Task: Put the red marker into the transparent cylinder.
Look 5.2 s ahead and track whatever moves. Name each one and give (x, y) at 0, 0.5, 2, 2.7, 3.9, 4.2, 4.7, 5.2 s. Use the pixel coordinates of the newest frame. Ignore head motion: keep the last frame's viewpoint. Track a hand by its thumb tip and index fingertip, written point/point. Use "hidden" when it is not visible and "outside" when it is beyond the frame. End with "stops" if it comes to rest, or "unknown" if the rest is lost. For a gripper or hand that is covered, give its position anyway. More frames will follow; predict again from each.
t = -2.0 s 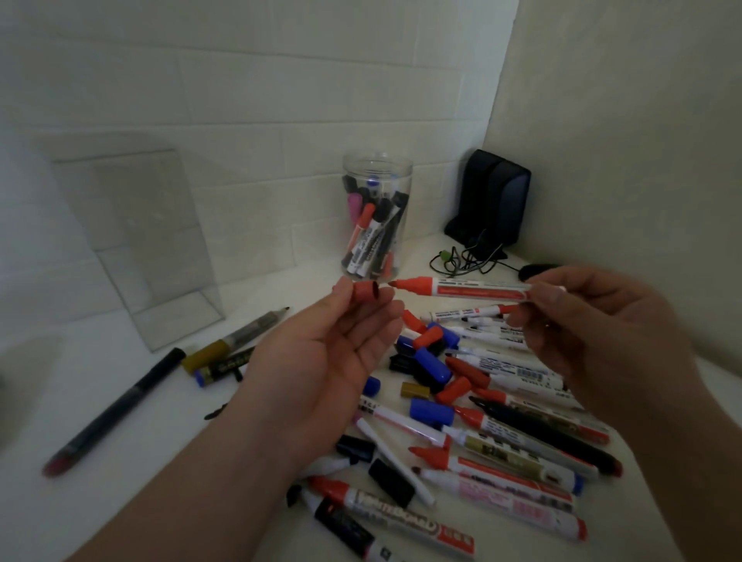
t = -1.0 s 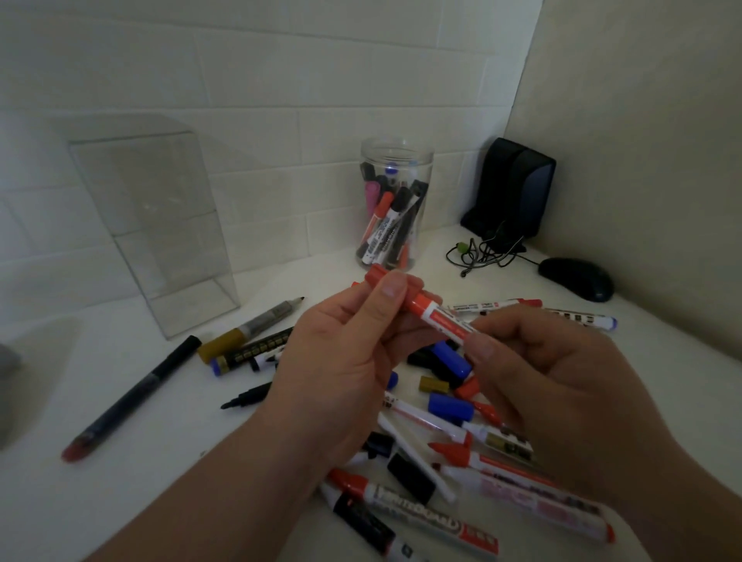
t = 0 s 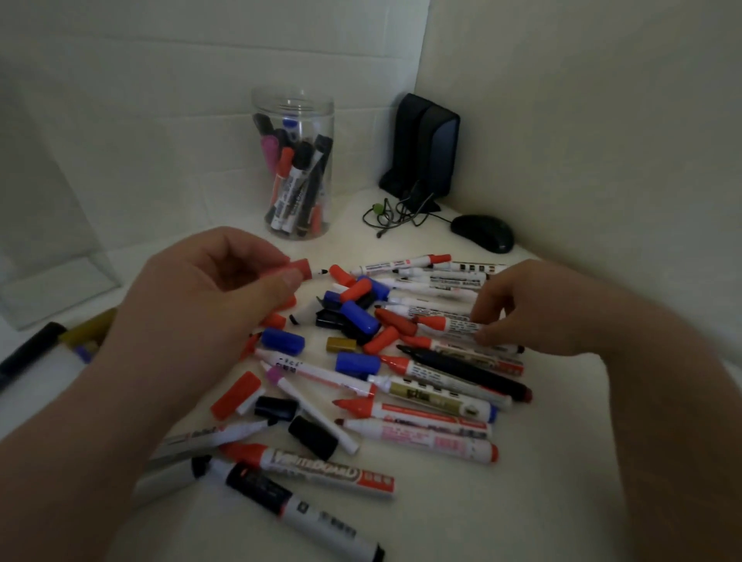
red marker with red-striped white barrel: (461, 328) (459, 340) hidden (470, 340) stops
dark red marker cap: (292, 272) (319, 330) (283, 331) (291, 355) (286, 373) stops
red whiteboard marker: (311, 467) (311, 467) (311, 467) (297, 465) (383, 337) (384, 325) (359, 310) (350, 334)
bright red marker cap: (236, 395) (236, 395) (236, 395) (236, 395) (289, 319) (293, 322) (276, 290) (266, 241)
left hand: (302, 272)/(292, 266) (317, 334)/(310, 323) (271, 335)/(281, 301) (283, 359)/(275, 341) (294, 336)/(303, 320) (313, 325)/(331, 321) (299, 310)/(313, 302) (290, 252)/(314, 283)
right hand: (472, 330)/(471, 322) (465, 340)/(467, 333) (377, 313)/(388, 316) (301, 502)/(315, 476) (400, 350)/(378, 341) (380, 340)/(361, 325) (335, 320)/(341, 328) (315, 303)/(311, 354)

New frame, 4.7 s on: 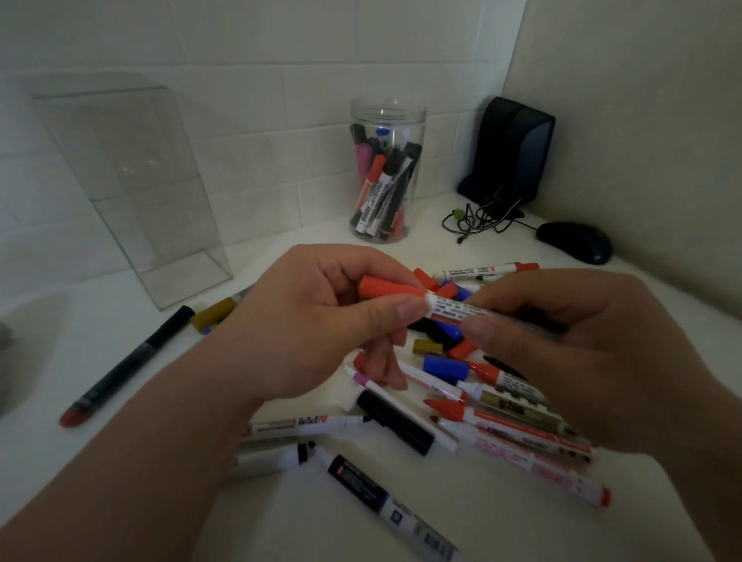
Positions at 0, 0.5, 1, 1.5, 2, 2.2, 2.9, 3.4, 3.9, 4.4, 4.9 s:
red whiteboard marker: (470, 314) (456, 338) (419, 226) (416, 57) hidden hidden hidden hidden hidden hidden hidden
bright red marker cap: (388, 290) (384, 241) (402, 115) outside hidden hidden hidden hidden hidden hidden hidden
red whiteboard marker: (510, 430) (510, 430) (510, 430) (510, 430) (510, 430) (510, 430) (504, 430) (571, 338) (555, 298) (549, 299) (542, 299)
bright red marker cap: (463, 348) (463, 348) (463, 348) (463, 348) (463, 348) (463, 348) (463, 348) (463, 348) (461, 342) (459, 335) (457, 329)
left hand: (414, 309)/(421, 303) (409, 254)/(423, 285) (333, 207)/(364, 230) (363, 232)/(358, 281) (374, 240)/(363, 283) (372, 244)/(362, 284) (410, 346)/(421, 350) (465, 346)/(470, 343) (503, 340)/(498, 344) (461, 326)/(469, 320) (465, 316)/(477, 291)
right hand: (456, 321)/(456, 330) (434, 304)/(420, 353) (402, 184)/(427, 44) outside (394, 99)/(395, 112) (426, 89)/(430, 83) (518, 438)/(522, 435) (588, 353)/(589, 355) (558, 313)/(566, 318) (548, 314)/(556, 317) (543, 313)/(550, 318)

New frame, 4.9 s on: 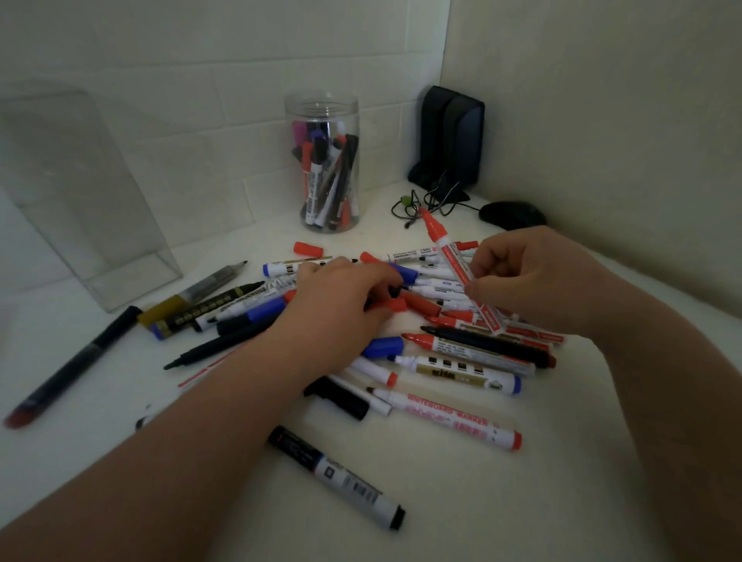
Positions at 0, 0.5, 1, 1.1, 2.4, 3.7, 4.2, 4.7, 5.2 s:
red whiteboard marker: (460, 270) (421, 260) (421, 270) (425, 264) (388, 292) (348, 288) (309, 91) (313, 92) (323, 190)
bright red marker cap: (392, 305) (331, 230) (332, 245) (335, 248) (315, 227) (355, 198) outside (331, 35) (332, 157)
left hand: (397, 292)/(407, 268) (324, 240)/(340, 226) (335, 241)/(355, 249) (340, 241)/(357, 252) (338, 224)/(365, 257) (219, 192)/(299, 207) (186, 188)/(238, 207) (211, 188)/(265, 220) (223, 193)/(275, 231)
right hand: (462, 282)/(467, 286) (440, 278)/(447, 282) (436, 285)/(435, 264) (434, 280)/(429, 261) (369, 264)/(362, 304) (325, 260)/(332, 138) (310, 11)/outside (312, 38)/outside (315, 82)/(324, 97)

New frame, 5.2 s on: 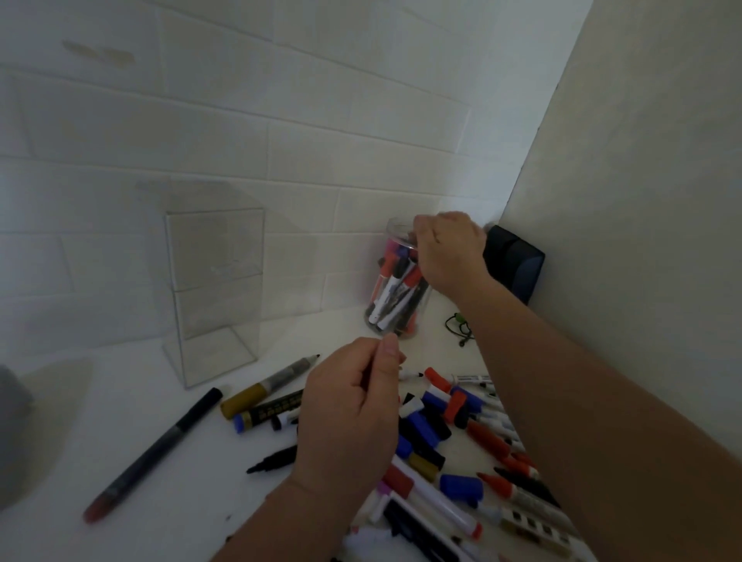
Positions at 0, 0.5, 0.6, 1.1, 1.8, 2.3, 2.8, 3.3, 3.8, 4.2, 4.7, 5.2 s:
slim white marker with red cap: (470, 379) (470, 379) (470, 379) (477, 354) (506, 394) (523, 346) (488, 220) (429, 244) (418, 273) (415, 291) hidden hidden
left hand: (388, 334)/(404, 364) (422, 356)/(415, 403) (429, 361)/(423, 408) (430, 363)/(424, 407) (541, 490)/(499, 467) (504, 420)/(431, 448) (400, 351)/(392, 374) (375, 354)/(380, 355) (380, 354)/(385, 357) (347, 323)/(362, 318) (258, 302)/(285, 301) (319, 341)/(325, 357)
right hand: (426, 222)/(424, 230) (508, 360)/(502, 356) (497, 372)/(491, 363) (492, 361)/(476, 350) (533, 369)/(527, 359) (492, 369)/(467, 361) (509, 176)/(503, 194) (434, 216)/(445, 225) (424, 223)/(438, 247) (451, 329)/(453, 337) (381, 339)/(380, 330) (382, 343)/(384, 337)

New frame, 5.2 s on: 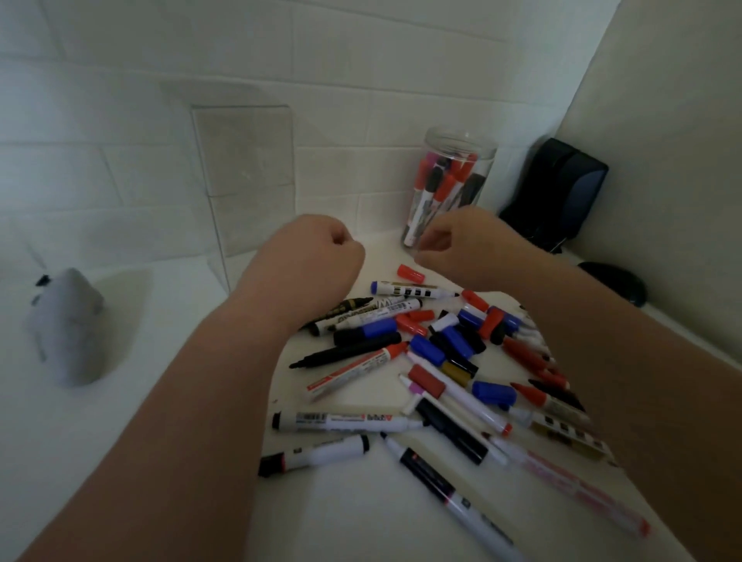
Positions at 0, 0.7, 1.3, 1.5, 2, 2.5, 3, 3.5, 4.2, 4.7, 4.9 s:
red whiteboard marker: (355, 371) (391, 353) (376, 245) (424, 276) (492, 333) (494, 343) (495, 338) (505, 314) (525, 65) hidden hidden
bright red marker cap: (412, 326) (412, 326) (409, 309) (507, 280) (550, 330) (546, 343) (526, 334) (545, 301) (586, 8) hidden hidden
left hand: (353, 249)/(359, 265) (389, 348)/(375, 336) (384, 245)/(391, 234) (446, 277)/(450, 270) (518, 343)/(532, 325) (525, 353)/(521, 342) (528, 341)/(514, 336) (528, 304)/(522, 310) (430, 260)/(435, 263) (415, 244)/(416, 264) (399, 241)/(401, 266)
right hand: (417, 257)/(420, 253) (455, 319)/(453, 313) (410, 306)/(411, 302) (499, 282)/(486, 283) (544, 338)/(529, 325) (546, 355)/(521, 334) (538, 317)/(525, 341) (561, 293)/(524, 310) outside (469, 124)/(482, 155) (507, 120)/(498, 143)

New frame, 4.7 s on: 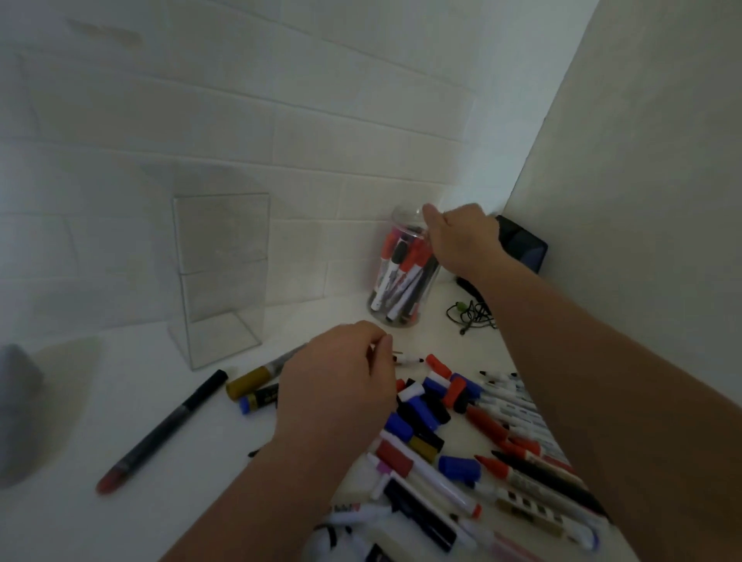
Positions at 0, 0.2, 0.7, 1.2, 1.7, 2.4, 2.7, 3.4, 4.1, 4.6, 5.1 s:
dark red marker cap: (394, 458) (394, 458) (394, 458) (397, 464) (423, 446) (463, 417) (477, 403) (476, 433) stops
left hand: (384, 325)/(384, 341) (369, 321)/(370, 344) (383, 350)/(372, 368) (435, 450)/(420, 439) (448, 463)/(424, 440) (503, 437)/(480, 390) (467, 384)/(457, 363) (404, 342)/(415, 345) (407, 360)/(415, 361) (408, 362)/(416, 366) (488, 415)/(483, 394)
right hand: (430, 209)/(442, 235) (463, 213)/(455, 229) (477, 443)/(479, 449) (561, 421)/(564, 421) (570, 415)/(579, 421) (484, 461)/(470, 426) (483, 418)/(483, 408) (496, 385)/(496, 383) (451, 396)/(443, 373) (449, 392)/(444, 374) (486, 391)/(487, 376)

